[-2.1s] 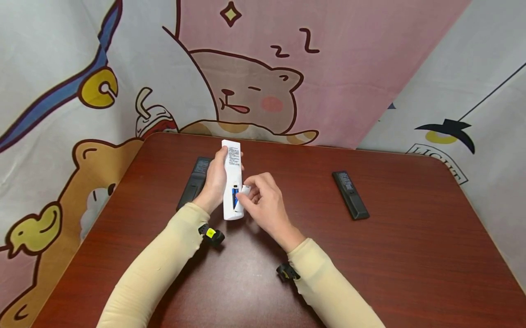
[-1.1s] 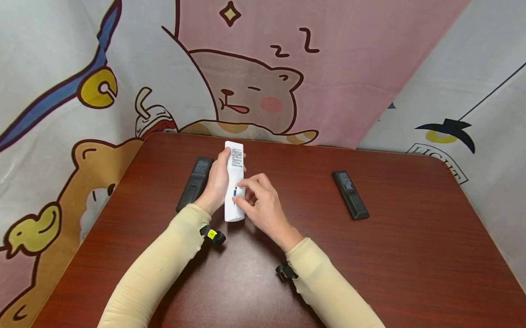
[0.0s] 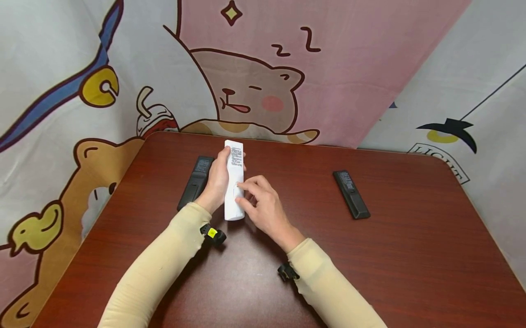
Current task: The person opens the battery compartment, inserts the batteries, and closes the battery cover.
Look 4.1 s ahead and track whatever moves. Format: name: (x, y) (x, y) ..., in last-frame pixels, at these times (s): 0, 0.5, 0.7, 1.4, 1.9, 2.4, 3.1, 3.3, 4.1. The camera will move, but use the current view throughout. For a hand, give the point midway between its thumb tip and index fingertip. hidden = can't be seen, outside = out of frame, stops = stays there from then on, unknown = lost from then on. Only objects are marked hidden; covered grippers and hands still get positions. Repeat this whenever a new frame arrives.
white remote control: (234, 180) (234, 180) (235, 181) (236, 184) (235, 187) (234, 188) (235, 193) stops
white battery cover: (237, 198) (235, 198) (236, 199) (235, 202) (233, 204) (230, 205) (228, 206) stops
left hand: (242, 151) (243, 151) (242, 152) (242, 155) (241, 157) (240, 163) (240, 165) (240, 166) (236, 169)
right hand: (242, 193) (242, 193) (242, 193) (259, 191) (276, 189) (290, 189) (313, 188) (319, 189) (350, 187)

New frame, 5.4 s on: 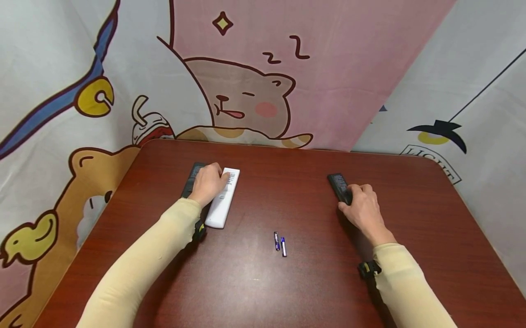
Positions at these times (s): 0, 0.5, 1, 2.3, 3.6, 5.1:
black remote control: (343, 192) (343, 193) (343, 193) (325, 187) (280, 181) (257, 179)
left hand: (230, 175) (233, 173) (237, 173) (248, 170) (265, 165) (263, 163)
right hand: (352, 196) (353, 196) (353, 196) (335, 190) (288, 187) (264, 185)

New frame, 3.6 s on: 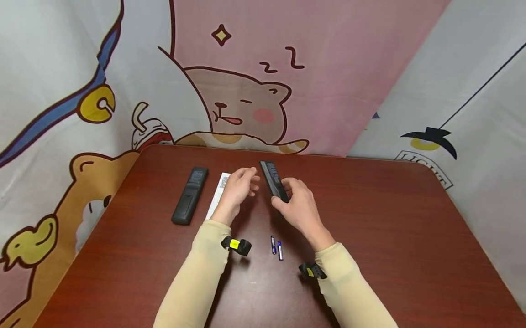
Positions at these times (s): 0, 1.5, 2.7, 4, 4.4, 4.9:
black remote control: (276, 185) (254, 183) stops
black battery cover: hidden (258, 192) (259, 201) (262, 198) (268, 197) (276, 200)
right hand: (284, 191) (261, 189) (262, 188) (272, 187) (279, 188) (286, 190)

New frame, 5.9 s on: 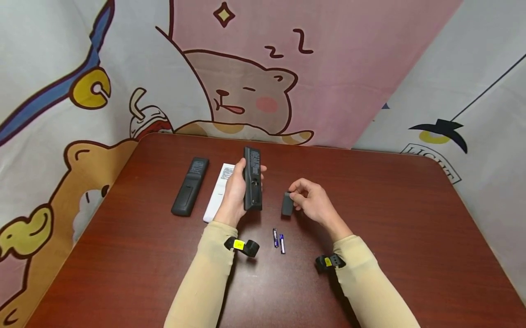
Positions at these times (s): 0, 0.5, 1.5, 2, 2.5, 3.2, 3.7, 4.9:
right hand: (296, 194) (297, 199) (302, 202) (302, 205) (292, 214) (279, 233) (279, 238) (283, 236)

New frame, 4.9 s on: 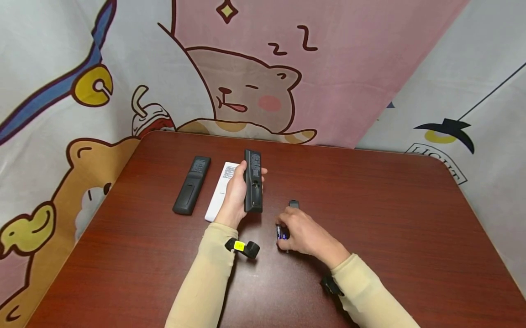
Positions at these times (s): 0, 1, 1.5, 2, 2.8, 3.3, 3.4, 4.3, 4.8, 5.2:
blue and silver battery: (278, 231) (277, 220) (276, 217) (274, 212) (270, 209) (268, 207) (267, 207) (265, 207) (266, 202) (266, 200)
left hand: (260, 163) (259, 162) (263, 163) (264, 164) (267, 167) (267, 167) (267, 166) (271, 168) stops
right hand: (285, 236) (283, 223) (282, 219) (280, 214) (274, 210) (272, 208) (272, 208) (269, 208) (271, 204) (274, 205)

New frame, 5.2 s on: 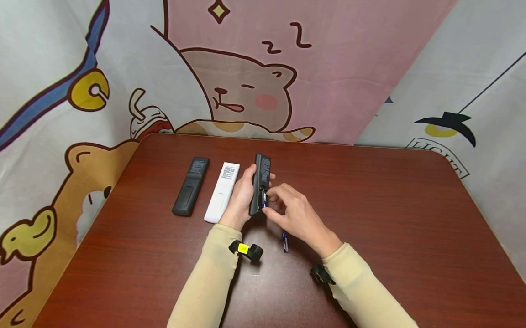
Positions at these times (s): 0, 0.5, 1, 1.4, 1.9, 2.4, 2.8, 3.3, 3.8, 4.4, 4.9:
right hand: (271, 205) (272, 207) (270, 205) (271, 204) (272, 204) (274, 205) (277, 208) (282, 217) (287, 228) (289, 235) (291, 237)

